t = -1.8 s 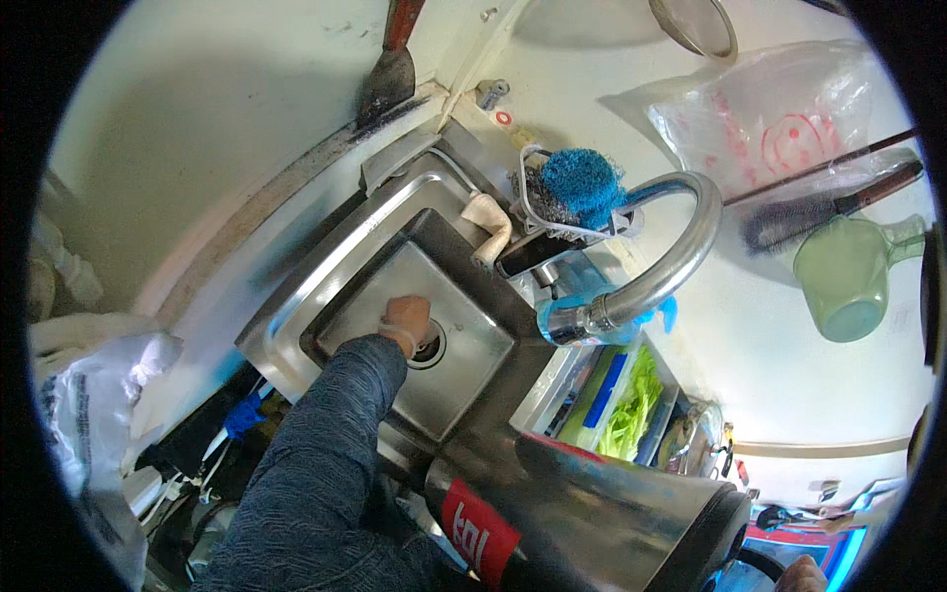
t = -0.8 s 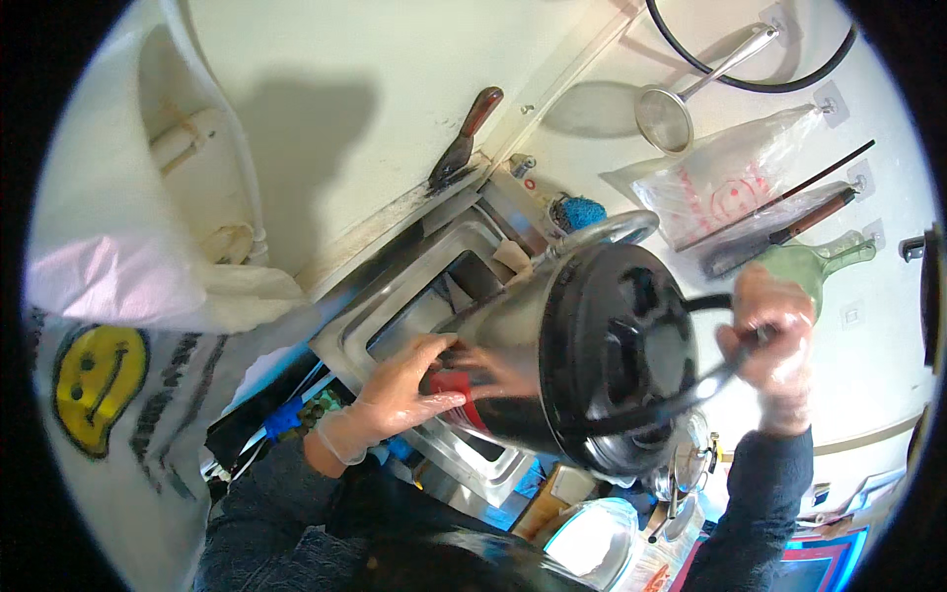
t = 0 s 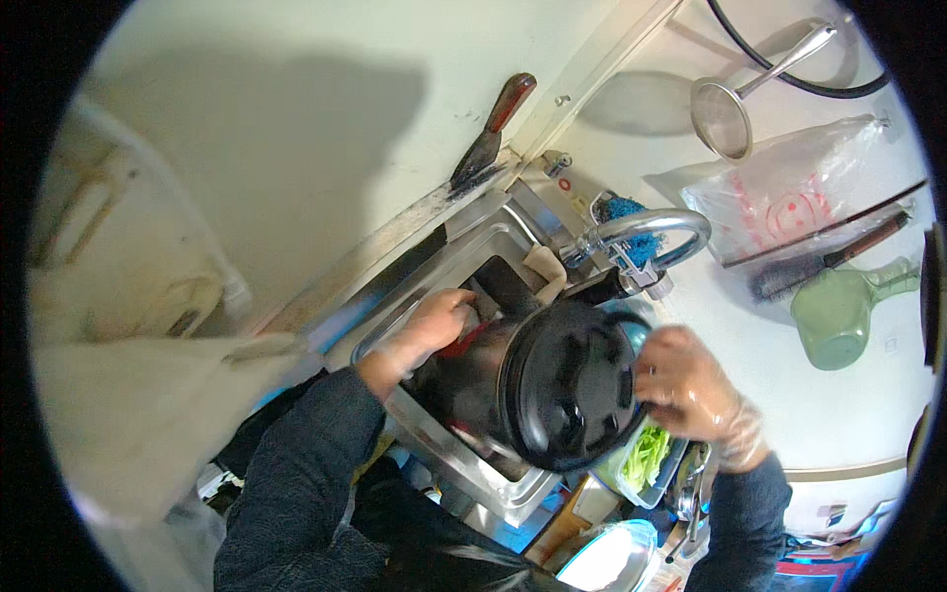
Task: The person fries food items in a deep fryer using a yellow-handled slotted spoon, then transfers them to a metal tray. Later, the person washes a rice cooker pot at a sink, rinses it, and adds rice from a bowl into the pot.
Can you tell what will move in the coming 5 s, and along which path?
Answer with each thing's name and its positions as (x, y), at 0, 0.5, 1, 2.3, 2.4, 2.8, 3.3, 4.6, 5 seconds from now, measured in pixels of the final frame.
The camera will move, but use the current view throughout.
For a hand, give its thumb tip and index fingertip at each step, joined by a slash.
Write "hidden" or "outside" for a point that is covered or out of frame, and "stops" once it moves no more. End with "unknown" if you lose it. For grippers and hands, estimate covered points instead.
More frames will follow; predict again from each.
steel insulated bucket with red label: (496, 377) (500, 365) (481, 361) (518, 419) (517, 417) (550, 438) (549, 433) (574, 465) (586, 464)
round black lid: (573, 385) (556, 402) (546, 395) (537, 377) (538, 375) (539, 377) (533, 371) (530, 367) (532, 362)
small grayish cloth: hidden (483, 312) (504, 238) stops
left hand: (463, 311)/(468, 299) (473, 321)/(482, 319) (479, 267)/(483, 264) (467, 353)/(483, 313) (467, 350)/(483, 314) (497, 463)/(515, 448) (547, 414)/(577, 358) (548, 451)/(577, 430) (560, 441)/(592, 422)
right hand: (651, 412)/(646, 401) (637, 434)/(647, 430) (628, 445)/(626, 419) (567, 421)/(550, 365) (579, 409)/(549, 374) (610, 432)/(615, 401) (598, 431)/(617, 398) (641, 456)/(614, 441) (620, 456)/(597, 441)

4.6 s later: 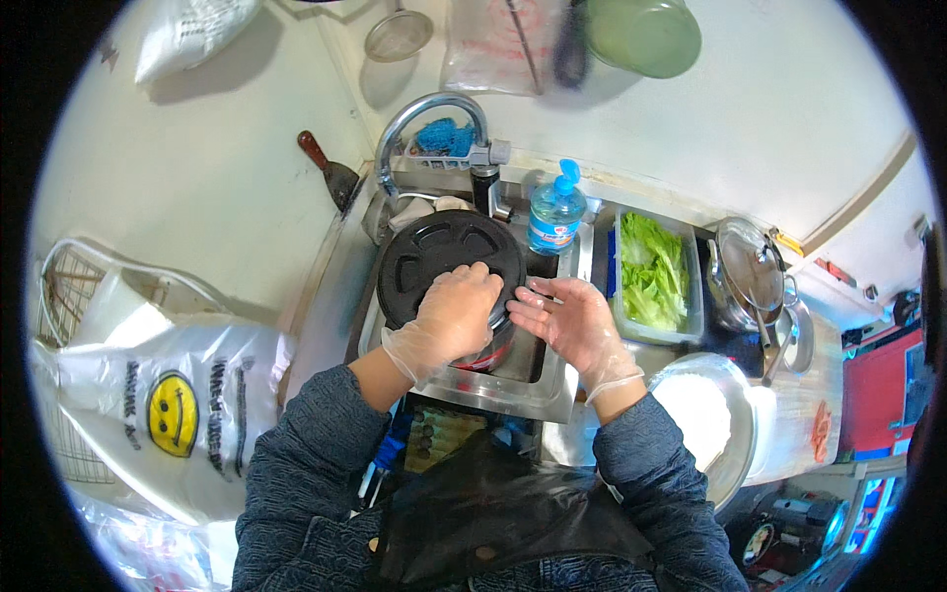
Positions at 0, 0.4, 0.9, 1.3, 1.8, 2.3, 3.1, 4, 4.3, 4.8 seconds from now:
steel insulated bucket with red label: (459, 311) (476, 307) (483, 318) (503, 322) (566, 346) (580, 332) (444, 290) (421, 283) stops
round black lid: (450, 277) (447, 272) (458, 267) (504, 200) (780, 461) (771, 446) (778, 437) stops
left hand: (483, 324)/(491, 294) (492, 312)/(501, 281) (476, 278)/(494, 240) (302, 239)/(296, 203) (556, 303)/(556, 272) (575, 337)/(574, 311) (386, 285)/(381, 272) (359, 288)/(353, 273) stops
right hand: (556, 279)/(532, 283) (545, 293)/(524, 294) (512, 285)/(491, 258) (577, 265)/(588, 247) (781, 489)/(775, 489) (767, 469)/(760, 462) (524, 331)/(520, 327) (497, 291)/(509, 285) (505, 302)/(500, 290) (501, 297)/(510, 288)

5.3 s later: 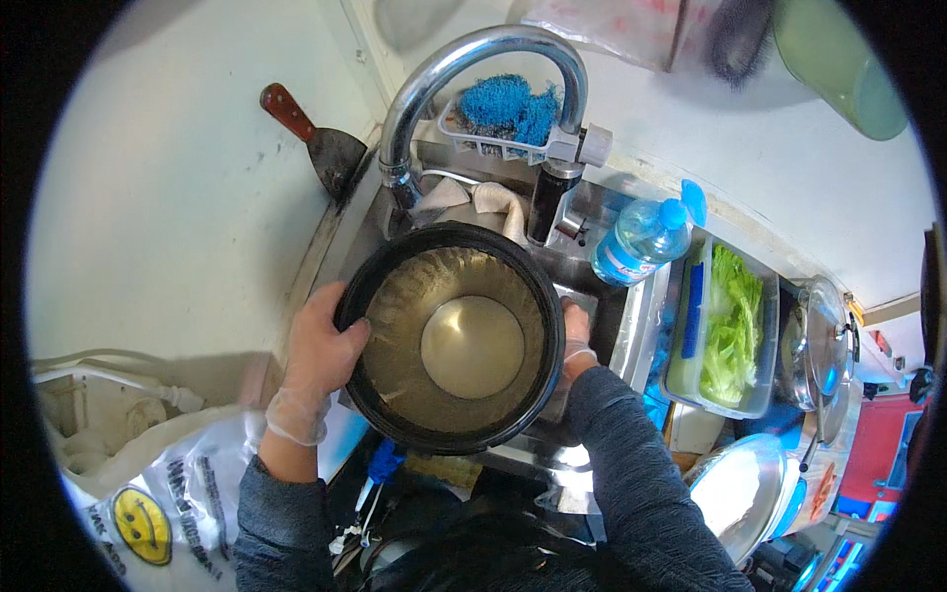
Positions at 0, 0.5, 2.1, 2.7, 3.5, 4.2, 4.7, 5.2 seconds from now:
curved chrome faucet spout: (473, 47) (473, 47) (473, 47) (473, 47) (503, 75) (496, 85) (527, 94) (525, 106)
small black plastic spigot piece: hidden hidden (552, 305) (572, 277) (597, 272) (665, 406) (675, 426) (673, 419)
left hand: (360, 325)/(352, 296) (359, 325)/(355, 294) (357, 323)/(352, 297) (346, 245)/(340, 202) (448, 209)/(462, 200) (436, 241)/(457, 215) (488, 259)/(486, 208) (487, 262)/(473, 232)
right hand: (544, 316)/(556, 307) (545, 319)/(551, 298) (547, 319)/(548, 294) (569, 265)/(557, 276) (580, 263)/(576, 275) (663, 379)/(635, 389) (675, 400)/(645, 413) (677, 392)/(642, 403)

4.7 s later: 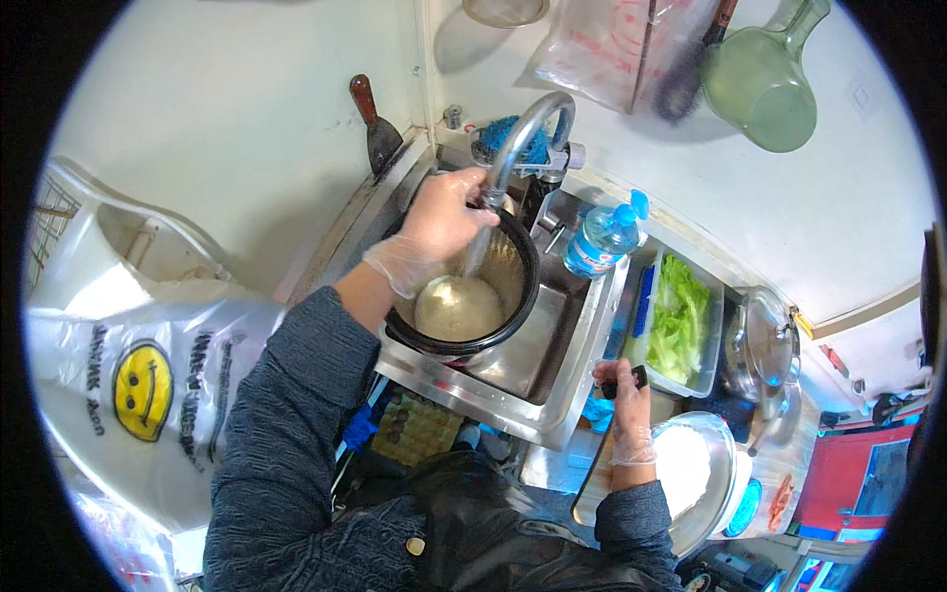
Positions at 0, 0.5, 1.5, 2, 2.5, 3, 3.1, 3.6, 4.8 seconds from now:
curved chrome faucet spout: (533, 120) (530, 127) (536, 119) (531, 112) (532, 116) (533, 117) (532, 117) (529, 118) (515, 99)
small black plastic spigot piece: (626, 382) (623, 374) (629, 392) (623, 392) (618, 390) (613, 391) (613, 391) (613, 391) (605, 393)
left hand: (492, 222)/(495, 189) (492, 223)/(485, 203) (505, 228)/(508, 203) (493, 221)/(499, 197) (500, 225)/(506, 197) (501, 227)/(506, 200) (500, 226)/(506, 201) (485, 222)/(489, 200) (455, 198)/(463, 177)
right hand: (625, 358)/(600, 371) (626, 350)/(598, 361) (635, 377)/(608, 377) (621, 378)/(602, 384) (620, 374)/(597, 381) (615, 373)/(591, 382) (614, 374)/(591, 383) (616, 373)/(592, 383) (607, 377)/(583, 389)

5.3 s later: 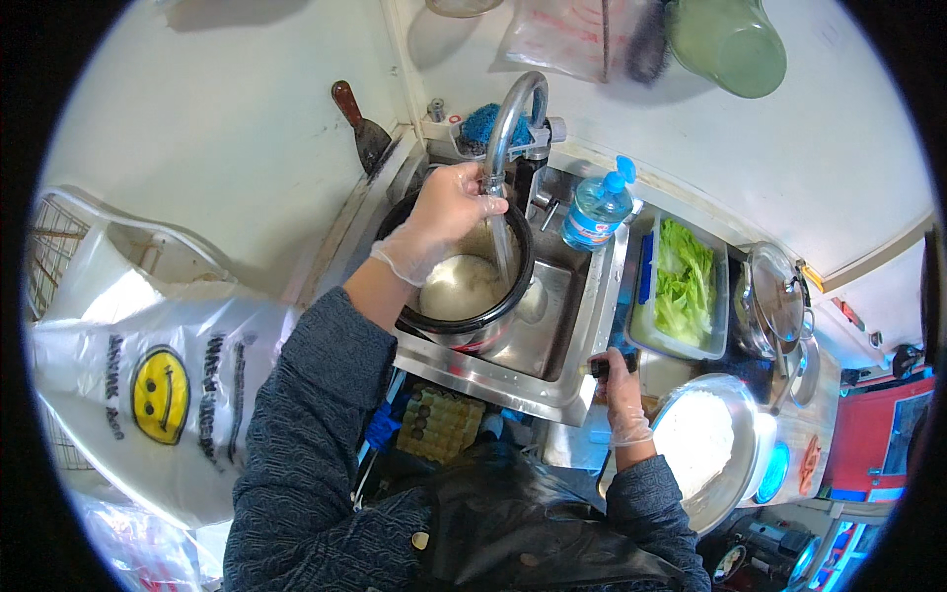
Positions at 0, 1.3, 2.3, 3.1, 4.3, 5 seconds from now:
small black plastic spigot piece: (613, 364) (609, 369) (513, 257) (444, 249) (431, 264) (437, 269)
left hand: (501, 207)/(504, 186) (495, 213)/(498, 194) (460, 237)/(471, 239) (443, 240)/(452, 236) (457, 237)/(461, 238) (453, 262)/(448, 250)
right hand: (610, 349)/(592, 365) (608, 352)/(588, 369) (509, 260)/(513, 243) (609, 374)/(600, 367) (593, 401)/(584, 393) (590, 404)/(582, 396)

